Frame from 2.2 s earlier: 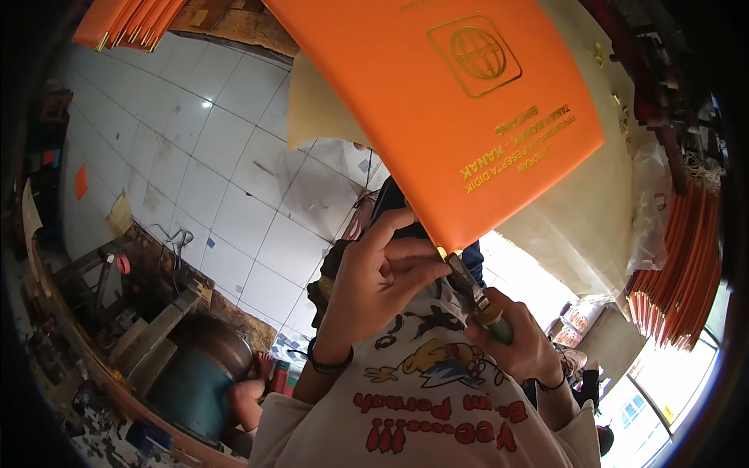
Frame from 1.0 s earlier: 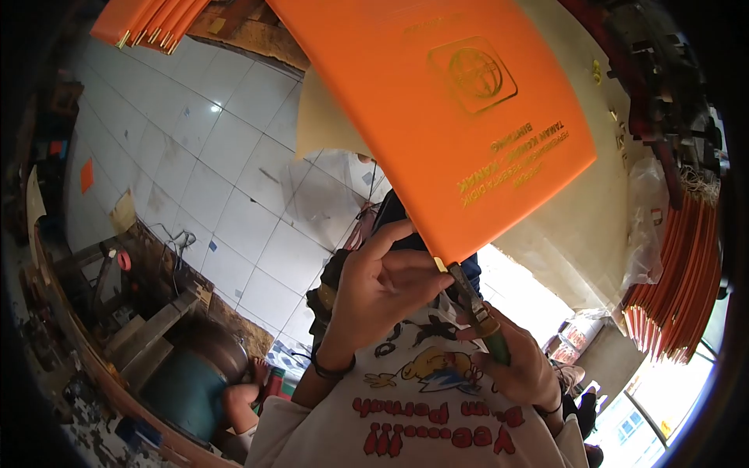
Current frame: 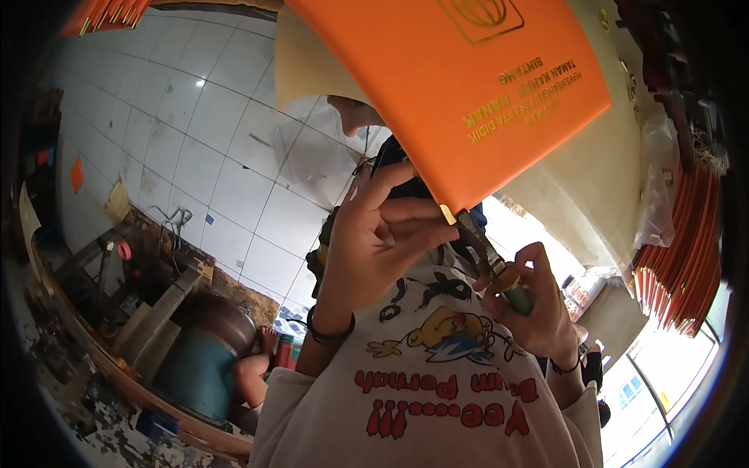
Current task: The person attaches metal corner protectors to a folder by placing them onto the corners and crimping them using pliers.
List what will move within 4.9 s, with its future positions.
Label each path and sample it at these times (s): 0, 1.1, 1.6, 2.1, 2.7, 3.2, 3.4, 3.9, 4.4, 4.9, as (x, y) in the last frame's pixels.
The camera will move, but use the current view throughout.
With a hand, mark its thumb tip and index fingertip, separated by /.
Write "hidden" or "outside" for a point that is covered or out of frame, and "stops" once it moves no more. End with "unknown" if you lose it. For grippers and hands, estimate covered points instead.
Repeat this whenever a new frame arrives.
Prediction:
orange folder with gold lettering: (451, 47) (456, 45) (458, 53) (469, 64) (468, 54) (462, 51) (461, 49) (460, 49) (465, 55) (468, 54)
pliers with green and yellow handles: (497, 267) (493, 278) (496, 269) (496, 268) (488, 279) (489, 273) (491, 272) (490, 270) (492, 266) (490, 275)
left hand: (449, 231)/(426, 160) (462, 232)/(432, 157) (467, 226)/(436, 165) (444, 220)/(433, 164) (457, 229)/(438, 157) (450, 226)/(431, 157) (451, 226)/(433, 158) (453, 223)/(433, 160) (447, 219)/(431, 156) (439, 206)/(437, 161)
right hand: (488, 300)/(491, 273) (481, 308)/(474, 281) (477, 301)/(493, 257) (491, 312)/(493, 292) (484, 331)/(468, 285) (484, 316)/(469, 300) (485, 314)/(475, 295) (473, 295)/(478, 278) (486, 305)/(492, 279) (485, 332)/(472, 282)

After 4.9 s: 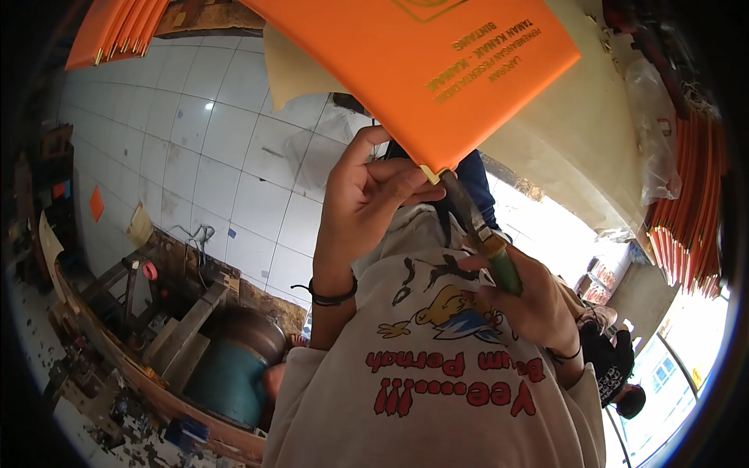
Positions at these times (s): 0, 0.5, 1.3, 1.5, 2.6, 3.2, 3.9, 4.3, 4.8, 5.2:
orange folder with gold lettering: (415, 33) (412, 31) (441, 26) (473, 42) (464, 40) (464, 40) (463, 47) (463, 48) (459, 50) (455, 49)
pliers with green and yellow handles: (485, 235) (482, 248) (561, 240) (572, 247) (562, 226) stops
left hand: (415, 166)/(410, 129) (409, 160)/(398, 119) (521, 157)/(491, 119) (551, 150)/(545, 129) (556, 141)/(562, 130) (556, 141)/(568, 136) stops
right hand: (487, 293)/(468, 245) (484, 299)/(464, 276) (542, 291)/(537, 262) (549, 296)/(547, 262) (536, 271)/(536, 230) (543, 246)/(542, 230) (539, 238)/(539, 226) (535, 269)/(536, 227) (534, 273)/(535, 229) (538, 243)/(536, 231)

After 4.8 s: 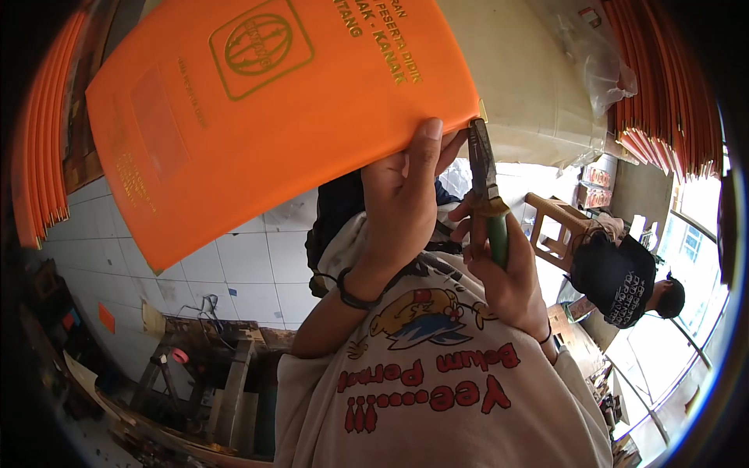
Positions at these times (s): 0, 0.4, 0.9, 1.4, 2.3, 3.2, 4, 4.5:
orange folder with gold lettering: (264, 91) (263, 91) (266, 90) (265, 91) (267, 86) (270, 100) (259, 81) (261, 75)
left hand: (430, 121)/(452, 108) (428, 121)/(451, 106) (429, 125)/(445, 102) (429, 120)/(450, 105) (431, 124)/(450, 103) (430, 123)/(452, 107) (424, 122)/(440, 99) (426, 121)/(440, 97)
right hand: (479, 262)/(462, 214) (472, 228)/(467, 213) (460, 215)/(459, 210) (471, 248)/(462, 222) (473, 240)/(469, 206) (472, 228)/(482, 206) (481, 260)/(469, 215) (478, 257)/(473, 197)

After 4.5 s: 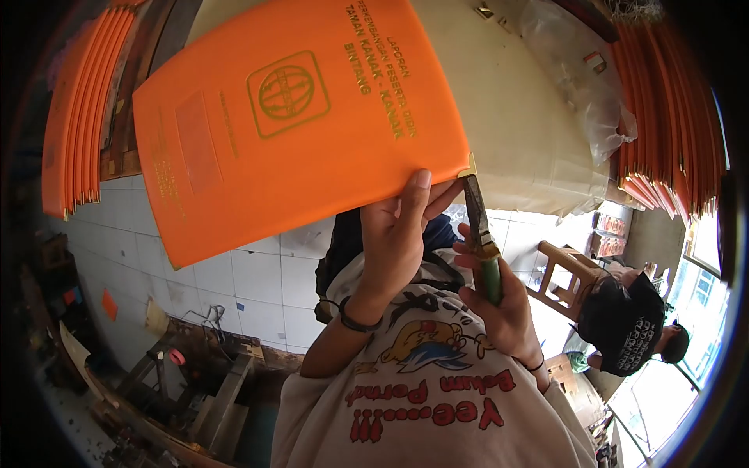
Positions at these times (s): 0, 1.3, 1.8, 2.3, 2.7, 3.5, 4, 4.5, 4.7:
orange folder with gold lettering: (287, 119) (284, 123) (287, 122) (276, 124) (251, 129) (252, 119) (272, 109) (275, 98) (274, 97)
pliers with green and yellow handles: (483, 240) (482, 238) (479, 239) (493, 258) (549, 113) (518, 82) stops
left hand: (419, 171)/(436, 149) (419, 172)/(440, 153) (421, 174)/(442, 154) (424, 170)/(445, 152) (412, 181)/(429, 158) (180, 261)/(155, 249) (185, 253)/(163, 245) (166, 238)/(151, 224) (168, 238)/(153, 226)
right hand: (465, 295)/(465, 240) (461, 274)/(461, 254) (457, 265)/(464, 237) (497, 296)/(489, 269) (552, 146)/(559, 102) (538, 98)/(540, 84) (535, 103)/(536, 97) (628, 201)/(580, 107) (643, 191)/(577, 92)

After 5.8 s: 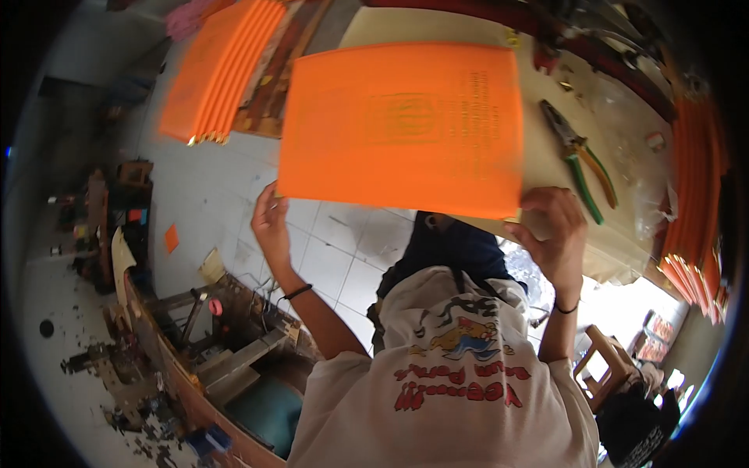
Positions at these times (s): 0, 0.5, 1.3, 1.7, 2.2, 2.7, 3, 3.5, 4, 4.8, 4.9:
orange folder with gold lettering: (396, 124) (389, 115) (393, 117) (398, 110) (404, 100) (411, 88) (412, 90) (421, 88) stops
left hand: (284, 197)/(275, 183) (252, 186)/(249, 173) (283, 192)/(285, 184) (291, 187)/(286, 173) (288, 156)/(284, 145) (289, 135)/(280, 124) (323, 141)/(309, 127) (500, 205)/(510, 177) (504, 204)/(497, 174) (553, 331)/(560, 232) (552, 307)/(529, 202)
right hand: (510, 226)/(531, 208) (519, 212)/(531, 195) (511, 220)/(528, 196) (514, 203)/(526, 190) (515, 213)/(527, 199) (509, 211)/(526, 193) (507, 209)/(523, 186) (518, 212)/(532, 184) (520, 214)/(530, 193) (642, 243)/(585, 151) (650, 244)/(597, 151)

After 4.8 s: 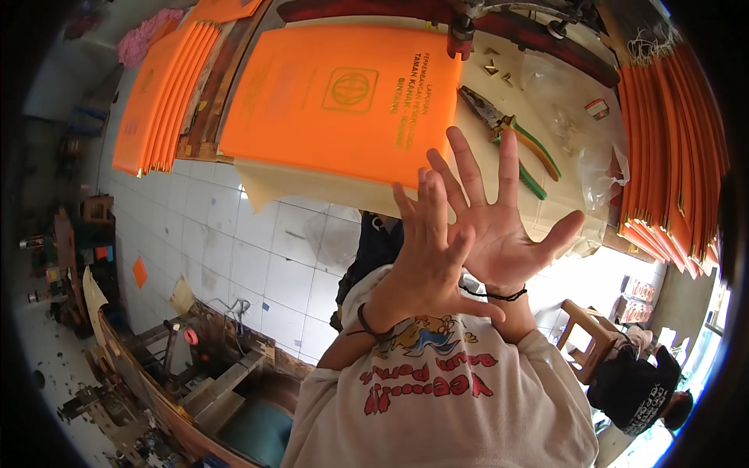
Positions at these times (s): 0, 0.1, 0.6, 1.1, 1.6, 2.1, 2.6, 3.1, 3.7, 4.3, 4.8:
orange folder with gold lettering: (339, 96) (339, 96) (339, 96) (339, 96) (339, 96) (339, 96) (339, 96) (339, 96) (339, 96) (330, 94) (323, 97)
left hand: (499, 316)/(474, 214) (493, 292)/(436, 189) (483, 248)/(467, 193) (481, 259)/(480, 196) (483, 299)/(475, 190) (484, 249)/(484, 189) (492, 264)/(485, 187) (481, 234)/(475, 185) (458, 199)/(465, 191) (445, 193)/(445, 163) (436, 208)/(435, 184)

